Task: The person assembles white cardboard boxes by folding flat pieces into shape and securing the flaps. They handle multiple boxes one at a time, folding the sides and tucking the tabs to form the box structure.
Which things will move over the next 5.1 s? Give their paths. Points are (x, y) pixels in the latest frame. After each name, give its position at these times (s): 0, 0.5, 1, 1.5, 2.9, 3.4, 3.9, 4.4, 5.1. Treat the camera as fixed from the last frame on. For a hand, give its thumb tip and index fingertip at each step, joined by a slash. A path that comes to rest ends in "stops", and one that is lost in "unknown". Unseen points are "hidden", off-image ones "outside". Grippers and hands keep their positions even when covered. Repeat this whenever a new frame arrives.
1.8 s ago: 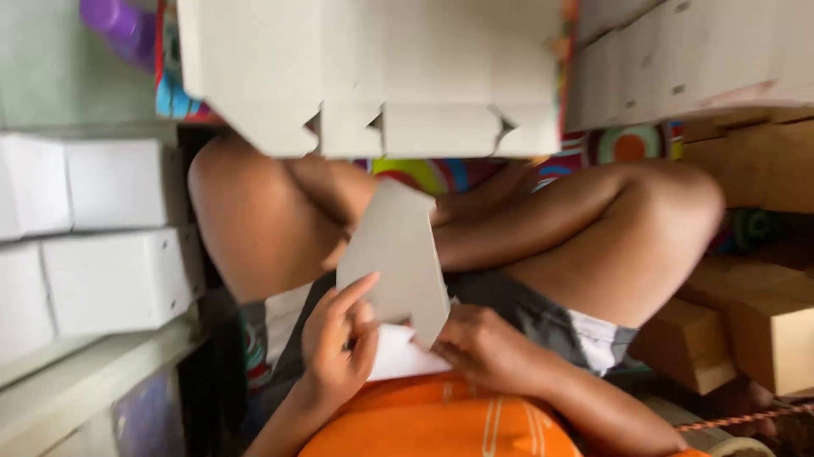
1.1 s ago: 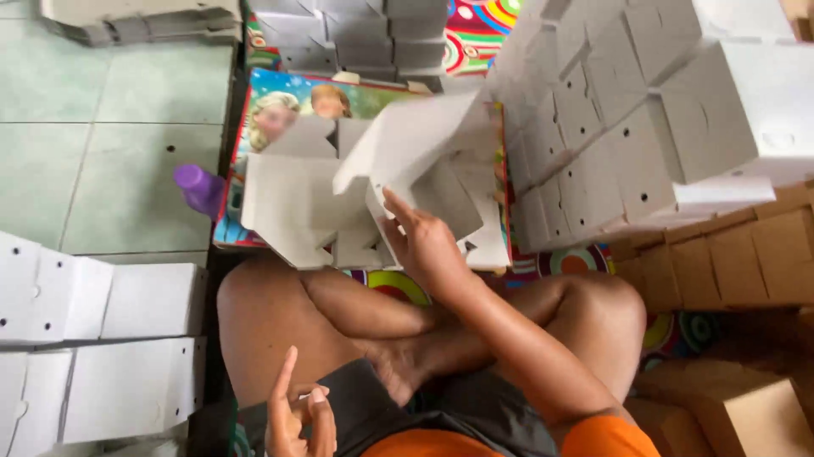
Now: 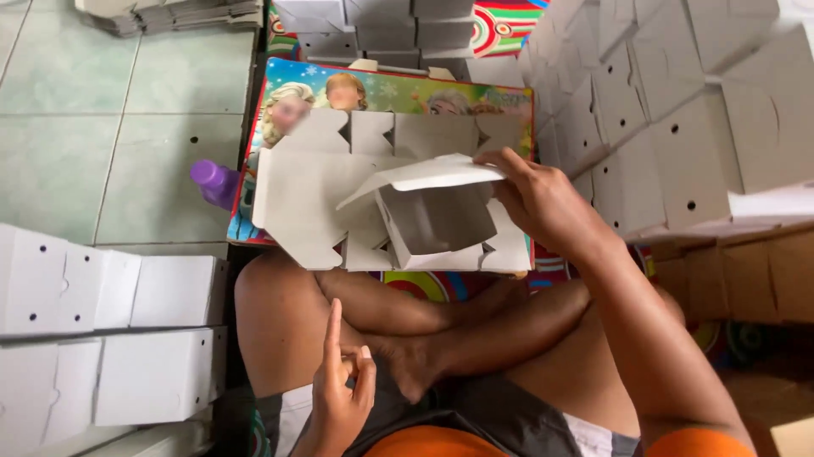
white cardboard box with lid: (432, 209) (433, 220) (415, 215) (414, 219) (400, 225) (400, 224) (462, 238) (342, 386) (359, 423)
left hand: (360, 353)/(335, 302) (339, 312)/(293, 260) (377, 262)/(338, 204) (380, 264)/(336, 212) (403, 284)/(386, 224) (396, 279)/(382, 228) (369, 319)/(362, 268) (270, 352)/(276, 314) (286, 384)/(307, 388)
right hand: (498, 186)/(480, 163) (466, 186)/(456, 171) (462, 190)/(453, 185) (448, 180)/(451, 190) (442, 190)/(448, 202) (446, 203)/(439, 186) (522, 259)/(510, 193) (385, 419)/(379, 401) (400, 454)/(387, 424)

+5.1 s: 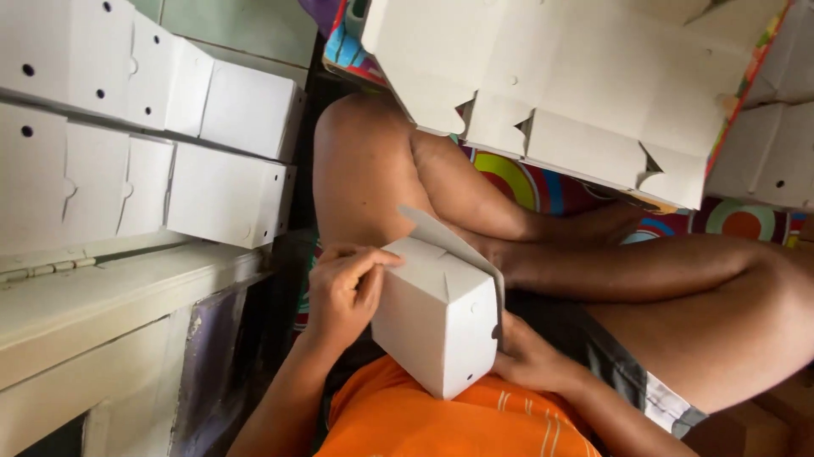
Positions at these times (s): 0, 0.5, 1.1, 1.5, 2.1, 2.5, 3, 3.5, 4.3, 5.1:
white cardboard box with lid: (439, 311) (454, 321) (461, 312) (470, 309) (479, 307) (473, 308) (442, 320) (427, 326) (422, 324) (446, 329)
left hand: (375, 252)/(398, 263) (413, 282)/(437, 290) (423, 275)/(446, 280) (427, 276)/(456, 286) (443, 279)/(472, 295) (431, 281)/(457, 294) (401, 294)/(420, 304) (374, 300)/(396, 312) (371, 295)/(394, 306) (391, 283)/(403, 289)
right hand: (469, 350)/(459, 318) (497, 265)/(465, 239) (515, 261)/(487, 280) (529, 264)/(497, 278) (528, 273)/(492, 277) (553, 309)/(506, 278) (502, 308)/(466, 262) (478, 338)/(445, 288) (473, 385)/(449, 298) (490, 286)/(461, 273)

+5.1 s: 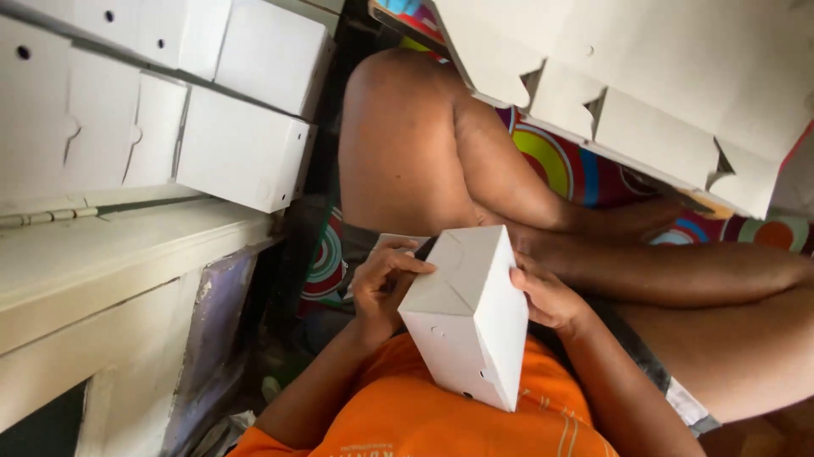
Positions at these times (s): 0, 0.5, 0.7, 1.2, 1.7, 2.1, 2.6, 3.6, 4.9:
white cardboard box with lid: (468, 315) (304, 67) outside (256, 36) (256, 45) stops
white die-cut cardboard box blank: (630, 70) (630, 70) (630, 70) (630, 70) (630, 70) (630, 70) (630, 70) (657, 13) (682, 33)
left hand: (417, 262)/(430, 269) (421, 251)/(437, 253) (427, 259)/(440, 258) (433, 253)/(443, 258) (434, 247)/(432, 264) (437, 253)/(448, 256) (438, 247)/(439, 261) (460, 241)/(475, 253) (496, 166)/(518, 149)
right hand: (516, 275)/(484, 256) (344, 56)/(342, 51) (293, 6)/outside (287, 34)/(331, 33) (283, 106)/(322, 104) (278, 84)/(311, 60) (368, 186)/(345, 164) (681, 120)/(660, 103) (707, 128)/(697, 124)

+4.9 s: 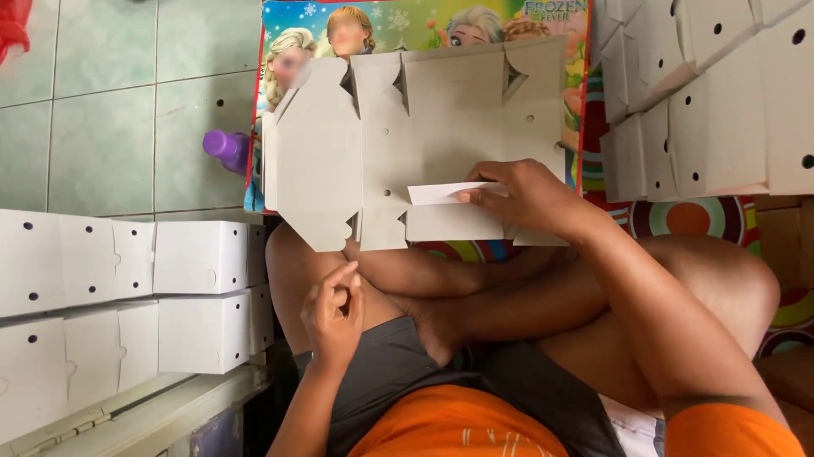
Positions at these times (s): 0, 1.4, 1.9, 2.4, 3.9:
white die-cut cardboard box blank: (417, 152) (416, 147) (406, 153) (401, 150) (399, 150)
left hand: (350, 277)/(355, 262) (436, 229)/(405, 176) (438, 208)/(443, 205) (441, 206)/(444, 208) (447, 199)/(449, 203)
right hand: (469, 197)/(470, 194) (469, 212)/(464, 205) (532, 236)/(518, 180) (545, 236)/(540, 213) (478, 192)/(476, 191)

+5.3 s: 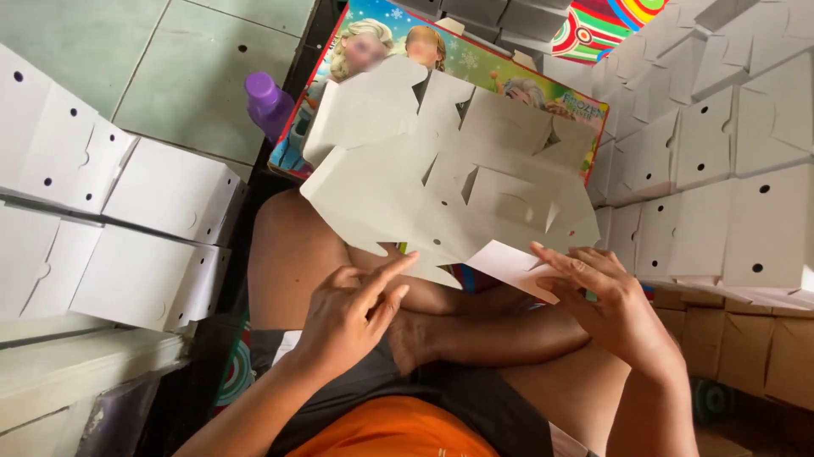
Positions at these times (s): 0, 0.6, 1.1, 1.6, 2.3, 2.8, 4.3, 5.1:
white die-cut cardboard box blank: (458, 218) (468, 212) (471, 213) (462, 220) (476, 208) (482, 208) (534, 175) (515, 170)
left hand: (403, 290)/(412, 256) (448, 270)/(452, 269) (450, 275)/(450, 272) (460, 289)/(457, 283) (467, 279)/(467, 279) (458, 285)/(470, 279) (416, 330)/(444, 325) (401, 331)/(421, 329)
right hand: (552, 287)/(537, 245) (500, 294)/(481, 252) (489, 285)/(487, 278) (483, 277)/(476, 279) (518, 273)/(513, 273) (524, 270)/(514, 264) (441, 202)/(482, 145) (536, 255)/(502, 245)

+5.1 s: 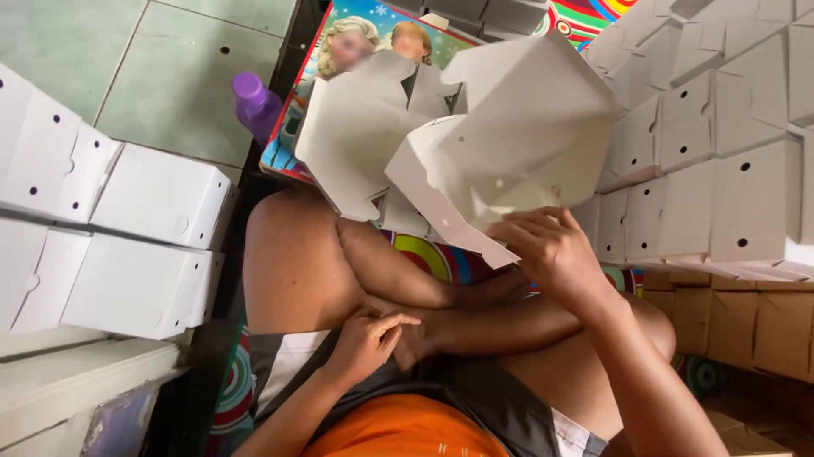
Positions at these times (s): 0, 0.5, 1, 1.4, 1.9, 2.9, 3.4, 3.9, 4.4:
white die-cut cardboard box blank: (502, 159) (476, 183) (485, 173) (500, 170) (494, 174) (519, 187) (525, 191) (507, 166) (501, 173)
left hand: (398, 324)/(418, 321) (402, 323)/(419, 323) (400, 319)/(414, 317) (391, 298)/(407, 294) (414, 252)/(429, 231) (426, 235)/(421, 236) (429, 231)/(422, 230) (433, 244)/(431, 240) (428, 238)/(429, 240)
right hand: (527, 241)/(494, 232) (459, 249)/(414, 238) (459, 230)/(430, 226) (467, 224)/(448, 212) (457, 223)/(450, 222) (498, 250)/(494, 256) (530, 256)/(513, 258) (467, 230)/(481, 224) (462, 230)/(456, 232)

